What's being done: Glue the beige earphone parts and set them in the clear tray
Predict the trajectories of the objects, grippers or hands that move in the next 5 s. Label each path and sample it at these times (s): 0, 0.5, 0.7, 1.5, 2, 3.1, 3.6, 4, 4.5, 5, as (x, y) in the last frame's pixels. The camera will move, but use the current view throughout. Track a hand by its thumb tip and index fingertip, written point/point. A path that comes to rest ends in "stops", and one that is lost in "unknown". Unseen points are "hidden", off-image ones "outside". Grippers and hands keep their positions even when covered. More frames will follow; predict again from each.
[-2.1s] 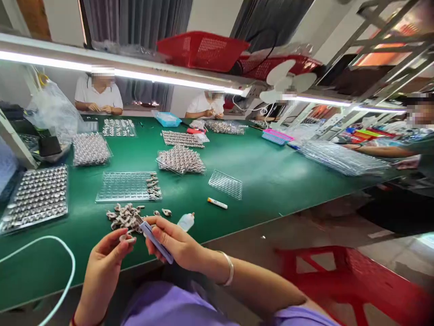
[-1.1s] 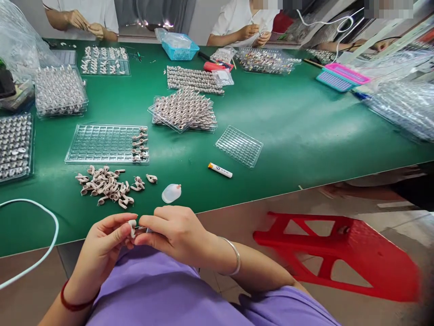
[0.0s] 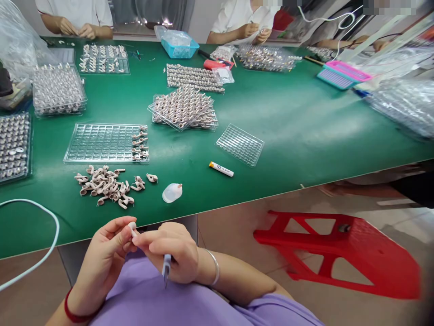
beige earphone part: (134, 230) (136, 227) (140, 223) (149, 232) (151, 235) (152, 238) stops
lavender utility knife: (166, 268) (202, 242) (206, 243) (165, 234) (167, 234) (168, 237) stops
left hand: (133, 226)/(131, 219) (137, 225)/(134, 217) (140, 221)/(136, 214) (150, 223)/(152, 224) (154, 225)/(154, 225) stops
right hand: (146, 252)/(148, 256) (193, 223)/(191, 223) (202, 218)/(197, 227) (156, 246)/(161, 236) (155, 242)/(164, 238) (155, 244)/(166, 242) (154, 245)/(170, 246) (154, 244)/(167, 244) (153, 244)/(167, 243) (153, 246)/(170, 247)

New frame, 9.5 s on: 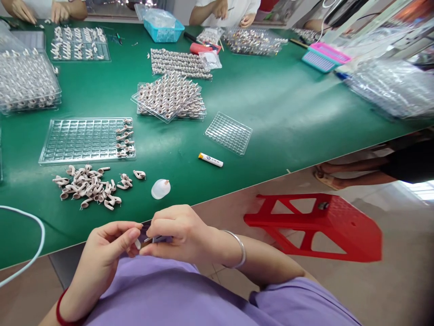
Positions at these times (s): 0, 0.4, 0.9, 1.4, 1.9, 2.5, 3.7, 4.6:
right hand: (139, 253)/(157, 246) (142, 254)/(156, 244) (141, 252)/(156, 244) (143, 251)/(156, 245) (142, 254)/(156, 244) (142, 255)/(155, 245) (141, 254)/(155, 244) (147, 263)/(155, 245)

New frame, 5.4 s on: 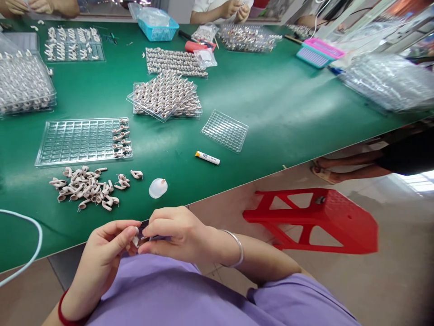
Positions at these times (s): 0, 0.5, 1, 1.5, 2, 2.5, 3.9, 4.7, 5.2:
beige earphone part: (136, 241) (133, 239) (114, 231) (119, 236) (122, 235) (126, 240) (132, 232) (132, 234) (133, 236)
lavender utility knife: (155, 238) (154, 229) (150, 249) (143, 237) (149, 238) (147, 232) (141, 238) stops
left hand: (137, 230)/(138, 225) (134, 228)/(135, 224) (115, 223)/(116, 217) (120, 224)/(120, 219) (125, 225)/(126, 220) (127, 226)/(128, 222) (134, 226)/(133, 224) stops
right hand: (140, 252)/(145, 244) (147, 245)/(145, 234) (154, 260)/(132, 233) (149, 246)/(131, 235) (151, 249)/(134, 237) (148, 239)/(133, 234) (133, 251)/(145, 235) stops

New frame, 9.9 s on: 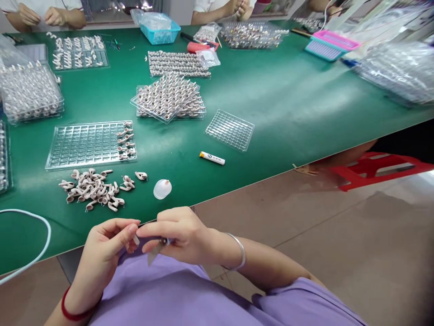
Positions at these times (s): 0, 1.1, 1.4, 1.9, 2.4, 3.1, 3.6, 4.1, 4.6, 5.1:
lavender utility knife: (160, 245) (145, 232) (145, 234) (145, 235) (145, 235) (146, 235) stops
right hand: (143, 251)/(141, 238) (135, 246)/(149, 234) (137, 245)/(153, 236) (137, 246)/(154, 238) (137, 245)/(154, 237) (137, 247)/(155, 237) (138, 248)/(157, 238) (138, 246)/(155, 236) (138, 248)/(158, 238) (139, 249)/(158, 239)

